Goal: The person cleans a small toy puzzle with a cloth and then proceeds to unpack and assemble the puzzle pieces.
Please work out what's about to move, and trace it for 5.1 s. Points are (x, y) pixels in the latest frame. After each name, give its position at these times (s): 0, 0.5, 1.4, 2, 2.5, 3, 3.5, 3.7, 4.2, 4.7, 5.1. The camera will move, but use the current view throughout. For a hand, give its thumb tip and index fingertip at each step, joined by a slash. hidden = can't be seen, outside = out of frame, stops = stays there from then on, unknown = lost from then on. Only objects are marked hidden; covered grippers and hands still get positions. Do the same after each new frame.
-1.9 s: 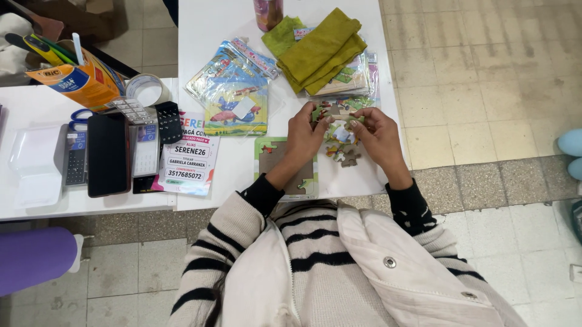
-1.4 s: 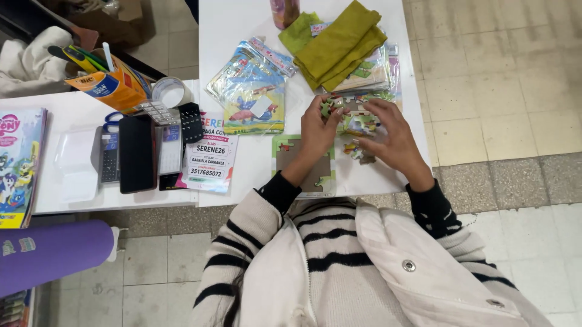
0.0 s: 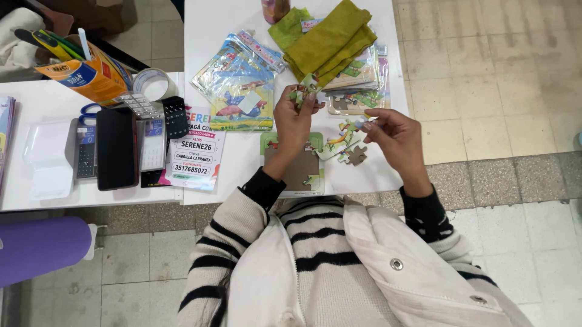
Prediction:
left hand: (317, 98)/(317, 95) (329, 107)/(335, 114) (332, 118)/(332, 120) (336, 163)/(336, 135) (334, 147)/(335, 137) (339, 138)/(340, 121) (337, 128)/(335, 123) (336, 133)/(334, 104) (349, 163)/(356, 145) (340, 162)/(353, 147) (347, 145)/(352, 138)
right hand: (366, 128)/(365, 115) (352, 123)/(352, 119) (350, 132)/(347, 123) (354, 142)/(358, 130) (350, 148)/(348, 131) (359, 133)/(358, 118) (357, 137)/(360, 114) (359, 146)/(371, 132) (357, 163)/(367, 157) (357, 171)/(366, 156) (367, 158)/(369, 149)

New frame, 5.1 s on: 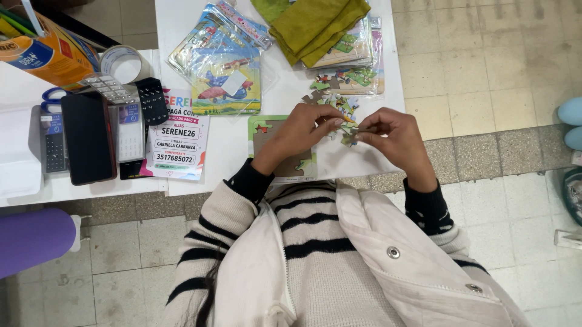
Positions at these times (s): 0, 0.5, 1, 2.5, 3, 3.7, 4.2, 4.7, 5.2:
bunch of loose jigsaw pieces: (341, 116) (337, 118) (316, 101) (313, 113) (299, 121) stops
green corner jigsaw piece: (305, 166) (305, 166) (305, 166) (305, 166) (305, 166) hidden hidden (265, 156) (272, 156)
left hand: (337, 125)/(342, 117) (317, 116)/(327, 80) (282, 127)/(282, 107) (271, 158)/(265, 127) (267, 177)/(262, 145) (272, 153)/(266, 143) (261, 160)/(253, 137) (266, 161)/(263, 145) (277, 161)/(276, 141)
right hand: (358, 138)/(360, 129) (368, 129)/(358, 119) (313, 112)/(307, 85) (304, 103)/(308, 86) (292, 126)/(286, 108) (278, 136)/(271, 125) (272, 163)/(265, 140) (271, 161)/(270, 138) (281, 153)/(283, 138)

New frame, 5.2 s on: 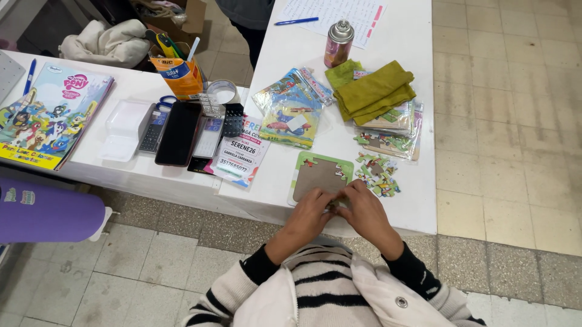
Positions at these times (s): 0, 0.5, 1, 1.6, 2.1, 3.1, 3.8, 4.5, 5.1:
left hand: (333, 215)/(338, 196) (335, 216)/(334, 200) (335, 217)/(335, 199) (335, 215)/(334, 199) (333, 213)/(333, 196) (332, 201)/(333, 184) (330, 208)/(334, 197) (337, 227)/(336, 193) (341, 181)/(340, 172)
right hand: (337, 209)/(342, 197) (339, 213)/(344, 198) (340, 213)/(345, 199) (340, 214)/(341, 198) (338, 210)/(337, 194) (340, 216)/(341, 201) (340, 220)/(343, 208) (342, 219)/(343, 196) (348, 194)/(351, 173)

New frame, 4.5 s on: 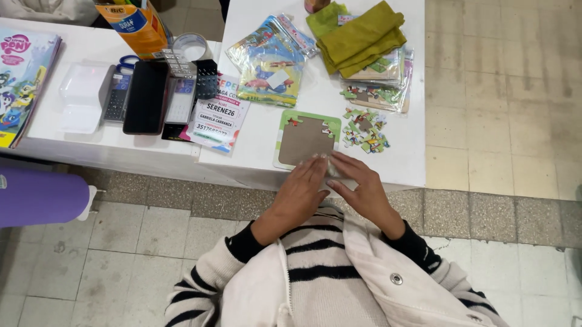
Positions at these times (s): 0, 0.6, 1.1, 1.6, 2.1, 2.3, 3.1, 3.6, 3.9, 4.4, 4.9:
green-bordered puzzle tray: (307, 143) (309, 141) (312, 144) (307, 145) (308, 145) (309, 145) (305, 155) stops
green and red corner jigsaw piece: (295, 121) (295, 121) (295, 121) (295, 121) hidden hidden hidden (293, 130) (297, 134) (298, 141) (322, 157)
left hand: (325, 191)/(324, 156) (328, 142)/(327, 132) (326, 139)/(327, 134) (292, 145)/(294, 137) (291, 129)/(291, 129) (295, 129)/(294, 129) (299, 131)/(300, 123) (292, 139)/(289, 125) (301, 143)/(294, 125) (306, 145)/(293, 137) (323, 162)/(321, 155)
right hand: (330, 183)/(331, 159) (336, 156)/(339, 134) (339, 160)/(340, 146) (332, 168)/(327, 151) (330, 169)/(328, 151) (328, 170)/(326, 151) (326, 171)/(325, 156) (327, 171)/(324, 155) (325, 175)/(321, 155) (366, 163)/(356, 126) (329, 159)/(326, 154)

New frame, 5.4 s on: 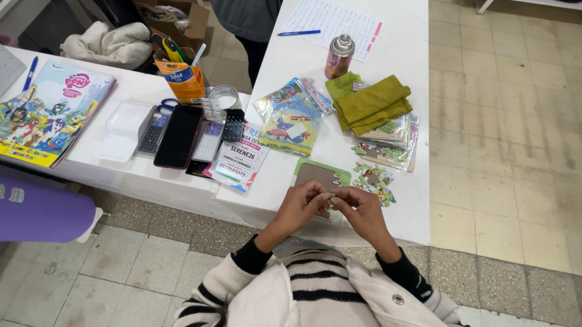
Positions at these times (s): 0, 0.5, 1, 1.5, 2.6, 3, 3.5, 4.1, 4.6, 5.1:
green and red corner jigsaw piece: (330, 197) (330, 197) (326, 199) (326, 207) (317, 197) (342, 182) (335, 182) (369, 176) (341, 184) (321, 178)
left hand: (327, 196)/(325, 199) (324, 198)/(326, 201) (322, 199)/(321, 212) (323, 208)/(321, 210) (317, 200)/(316, 209) (305, 182)/(317, 185) (314, 183)/(316, 160) (296, 178)/(299, 161) (328, 231)/(317, 193) (324, 223)/(315, 196)
right hand: (333, 202)/(330, 194) (337, 201)/(335, 194) (334, 202)/(329, 196) (332, 211)/(329, 206) (325, 206)/(322, 192) (348, 191)/(345, 186) (342, 187)/(340, 187) (375, 184)/(373, 183) (350, 196)/(348, 190) (325, 183)/(326, 178)

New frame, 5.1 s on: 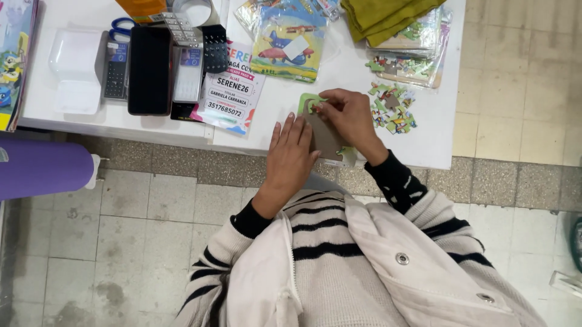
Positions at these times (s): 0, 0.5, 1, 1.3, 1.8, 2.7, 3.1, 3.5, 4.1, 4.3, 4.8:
green and red corner jigsaw piece: (315, 106) (321, 112) (324, 115) (325, 113) (332, 109) stops
light green jigsaw piece: hidden hidden hidden hidden hidden (375, 93) (369, 95) (339, 134) (335, 129) (345, 128) (316, 112)
left hand: (320, 155)/(308, 124) (318, 158)/(312, 124) (320, 155)/(312, 124) (320, 155)/(313, 124) (320, 160)/(312, 126) (319, 166)/(312, 138) (313, 162)/(305, 134) (327, 137)/(330, 120) (325, 138)/(325, 132) (311, 130)/(311, 121) (303, 120)/(310, 108)
right hand: (319, 106)/(320, 99) (321, 124)/(324, 116) (320, 124)/(319, 118) (322, 135)/(319, 118) (328, 172)/(329, 139) (372, 99)/(383, 91) (370, 98)/(378, 94) (349, 134)/(343, 119) (343, 132)/(341, 117) (348, 128)/(345, 110) (320, 109)/(319, 103)

